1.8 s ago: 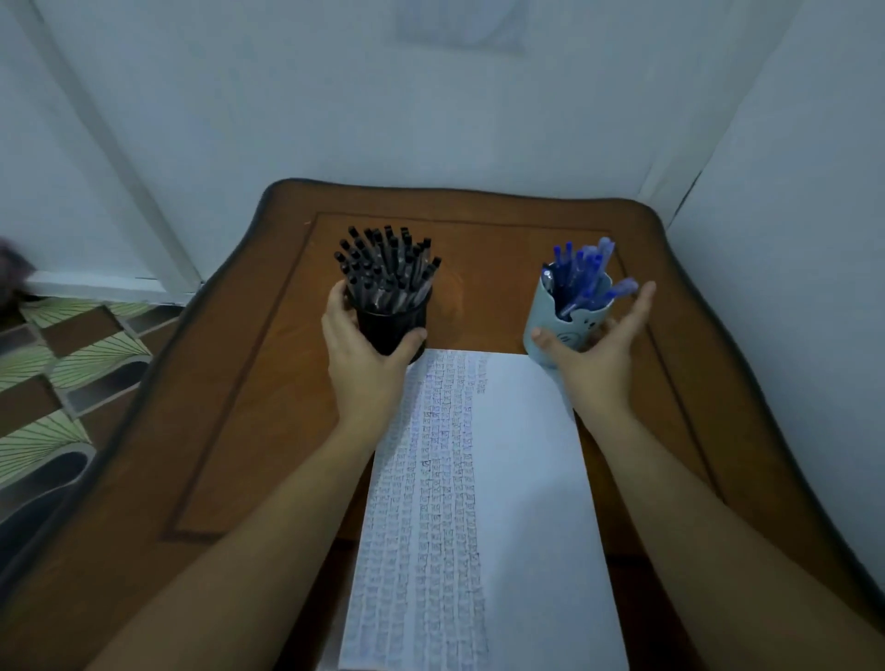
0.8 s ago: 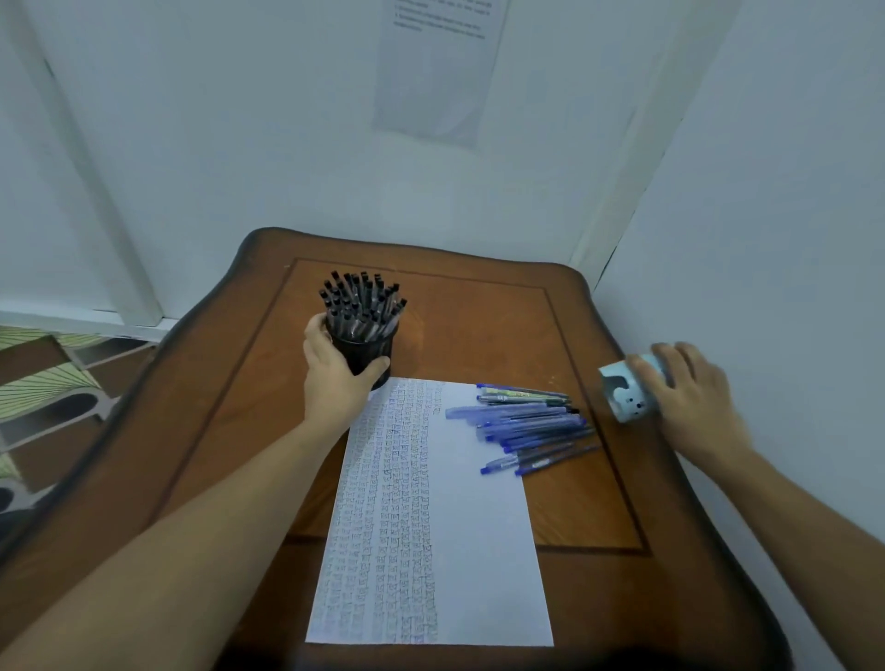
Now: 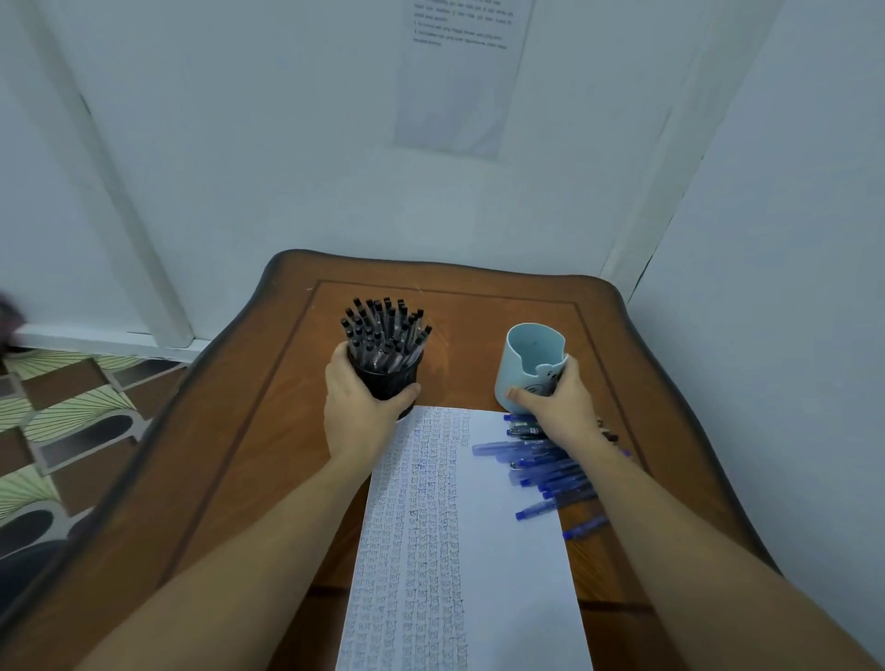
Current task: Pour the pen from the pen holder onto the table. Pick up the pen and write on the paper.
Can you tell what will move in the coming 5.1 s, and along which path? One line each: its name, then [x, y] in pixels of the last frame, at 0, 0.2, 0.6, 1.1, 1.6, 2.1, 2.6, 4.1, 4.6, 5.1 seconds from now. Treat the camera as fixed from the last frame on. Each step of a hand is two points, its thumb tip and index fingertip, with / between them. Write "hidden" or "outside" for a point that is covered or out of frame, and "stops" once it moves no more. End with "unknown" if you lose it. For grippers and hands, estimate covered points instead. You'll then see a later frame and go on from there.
black mesh pen holder: [386, 378] [373, 368] [299, 364] [214, 362] [193, 338] [443, 342] [445, 353] stops
light blue bear pen holder: [530, 369] [529, 369] [529, 371] [527, 372] [526, 372] [522, 363] [515, 356] [507, 359] stops
bunch of black pens: [384, 335] [390, 338] [349, 391] [325, 421] [300, 424] stops
sheet of paper with handwriting: [465, 533] [465, 533] [465, 533] [465, 533] [465, 533] [465, 533] [465, 533] [470, 551] [492, 573] [496, 585]
blue ballpoint pen: [589, 526] [589, 526] [589, 526] [589, 526] [589, 526] [589, 526] [589, 526] [598, 509] [581, 466] [569, 489]
left hand: [419, 384]/[352, 337] [399, 387]/[352, 324] [288, 410]/[325, 346] [209, 397]/[241, 343] [194, 366]/[207, 307] [463, 366]/[423, 311] [464, 378]/[426, 323] [445, 556]/[433, 511] [466, 575]/[450, 515] [473, 594]/[445, 521]
right hand: [509, 391]/[544, 356] [511, 394]/[544, 358] [508, 397]/[543, 358] [505, 398]/[541, 361] [505, 397]/[540, 361] [501, 389]/[533, 353] [495, 388]/[527, 350] [554, 487]/[545, 483] [548, 451]/[540, 450] [551, 464]/[541, 464]

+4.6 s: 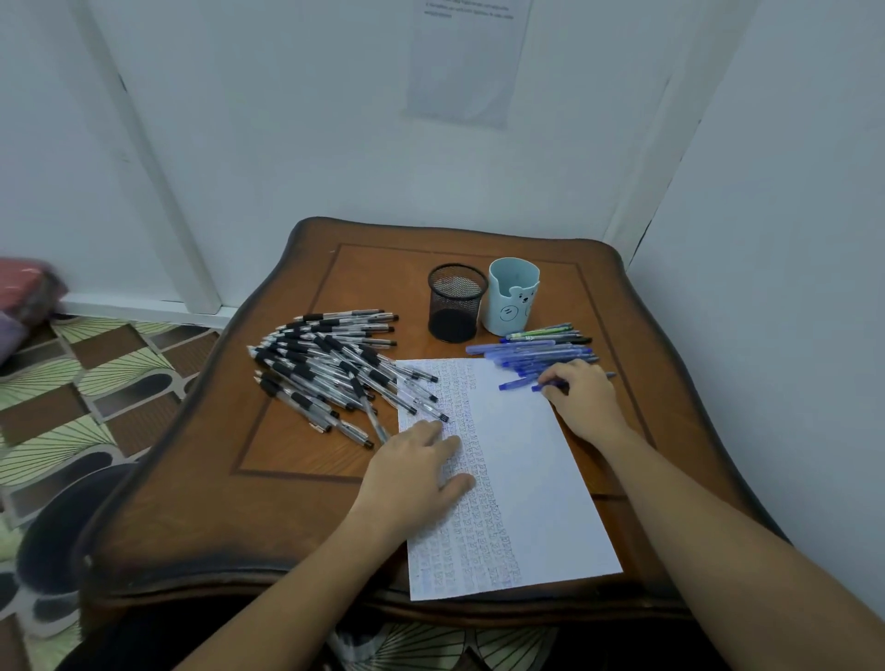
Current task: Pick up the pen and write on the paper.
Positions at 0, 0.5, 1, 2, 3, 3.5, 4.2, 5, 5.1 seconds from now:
sheet of paper with handwriting: [495, 468] [499, 473] [517, 499] [513, 512] stops
blue ballpoint pen: [570, 380] [558, 395] [557, 401] [534, 398] [524, 391] [526, 391] [527, 389] [554, 382] [563, 390]
left hand: [474, 466]/[461, 427] [480, 478]/[457, 431] [470, 486]/[462, 480] [465, 490]/[461, 453] stops
right hand: [545, 382]/[538, 381] [547, 390]/[539, 391] [535, 396]/[530, 396] [478, 395]/[497, 400] [492, 397]/[510, 406] [493, 397]/[510, 404] [495, 396]/[515, 403] [560, 344]/[531, 355] [566, 358]/[540, 368]

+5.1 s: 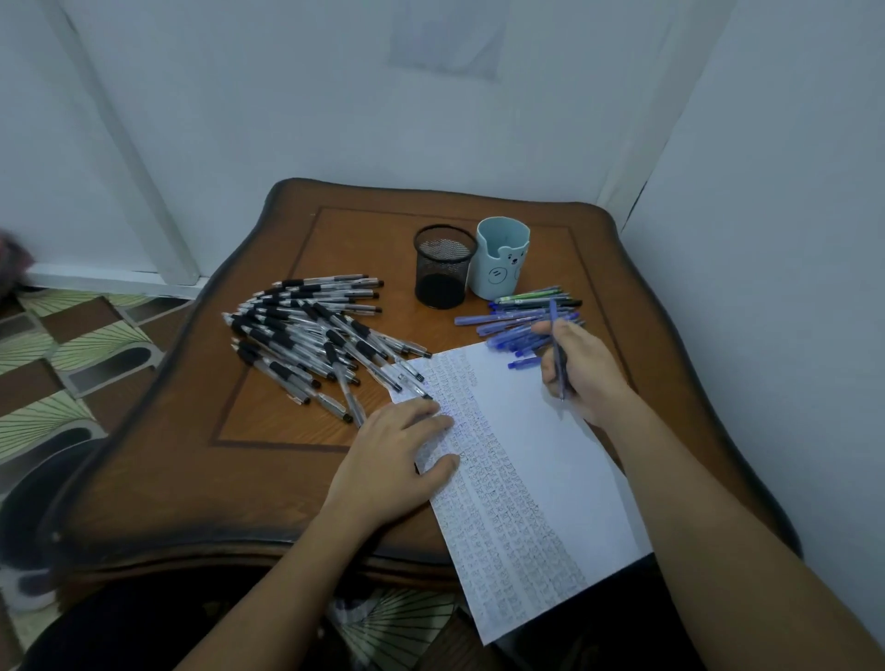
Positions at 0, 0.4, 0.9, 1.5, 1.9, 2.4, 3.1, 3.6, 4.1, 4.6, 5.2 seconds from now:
blue ballpoint pen: [557, 349] [619, 355] [692, 425] [676, 435] [664, 441] stops
blue ballpoint pen: [532, 361] [532, 361] [532, 361] [532, 361] [547, 369] [564, 348] [526, 356] stops
right hand: [559, 321]/[531, 332] [606, 349]/[598, 356] [670, 422]/[667, 405] [610, 380]/[608, 356] [554, 361]/[550, 366] [562, 282]/[567, 342] [469, 350]/[495, 367] [482, 367]/[502, 377] stops

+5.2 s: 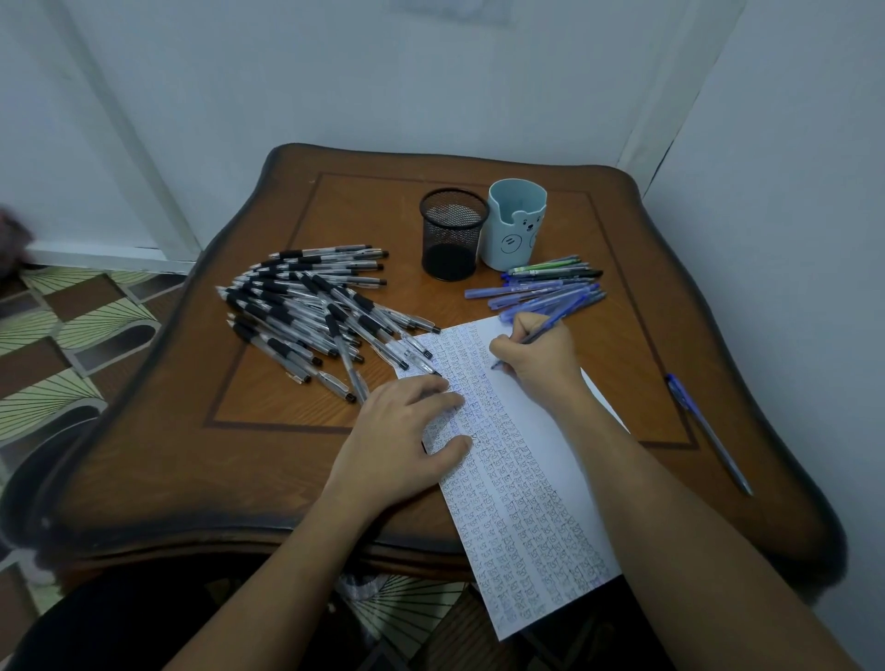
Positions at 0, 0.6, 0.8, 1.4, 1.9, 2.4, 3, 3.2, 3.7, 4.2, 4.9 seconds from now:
blue ballpoint pen: [545, 327] [545, 328] [546, 327] [567, 318] [570, 332] [752, 401] [736, 420] [730, 428] stops
blue ballpoint pen: hidden hidden hidden hidden hidden [570, 311] [569, 314] [567, 309] [589, 289] [608, 333] [565, 325]
right hand: [496, 344]/[518, 351] [499, 342]/[522, 352] [499, 340]/[520, 350] [519, 319]/[534, 333] [552, 295]/[543, 305] [692, 379]/[698, 377] [580, 339]/[560, 322] [561, 325]/[545, 317] [587, 291]/[574, 274] [589, 270]/[592, 260] [523, 302]/[524, 330]

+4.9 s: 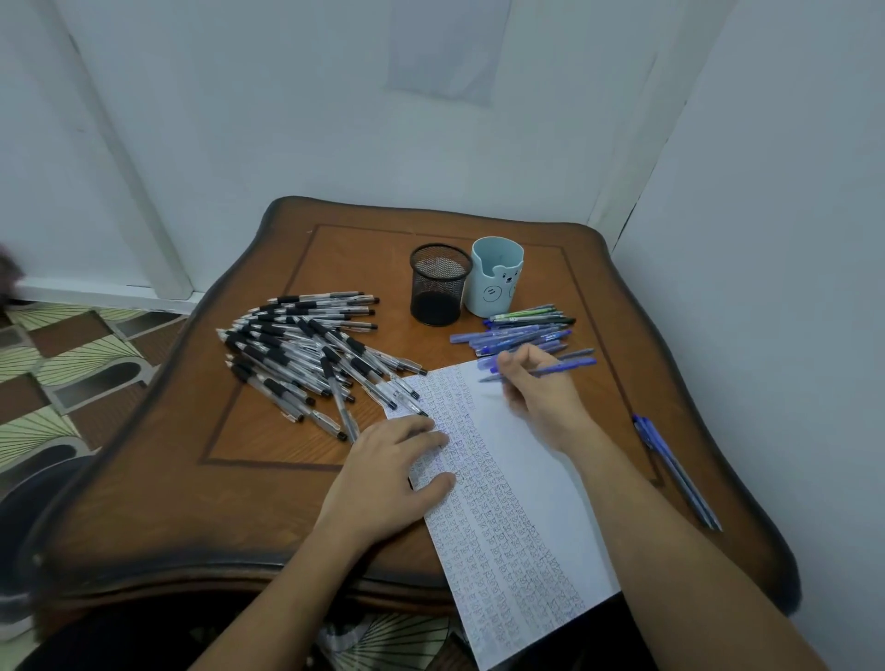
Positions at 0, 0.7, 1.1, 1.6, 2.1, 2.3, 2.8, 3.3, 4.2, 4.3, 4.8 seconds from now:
blue ballpoint pen: [539, 369] [520, 380] stops
right hand: [502, 348]/[503, 374] [479, 392]/[504, 399] [479, 392]/[502, 399] [482, 389]/[504, 396] [483, 390]/[506, 396] [482, 391]/[508, 398] [486, 388]/[507, 395] [481, 390]/[503, 398] [483, 386]/[501, 395] [479, 388]/[500, 397] [478, 391]/[503, 399]

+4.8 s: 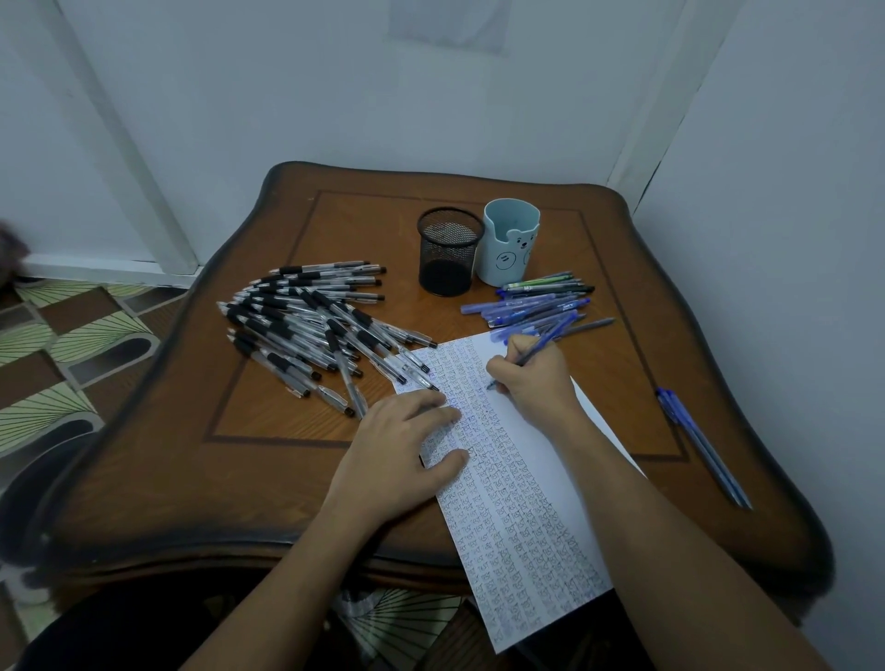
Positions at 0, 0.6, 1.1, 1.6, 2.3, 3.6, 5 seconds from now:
blue ballpoint pen: [532, 350] [576, 346] [702, 387] [718, 447] stops
blue ballpoint pen: [574, 328] [574, 328] [574, 328] [574, 328] [570, 306] [540, 355] [540, 361]
right hand: [491, 365]/[518, 372] [575, 313]/[550, 326] [696, 386]/[672, 374] [709, 391]/[702, 374] [573, 315]/[558, 289] [488, 345]/[501, 357] [498, 371]/[520, 379]

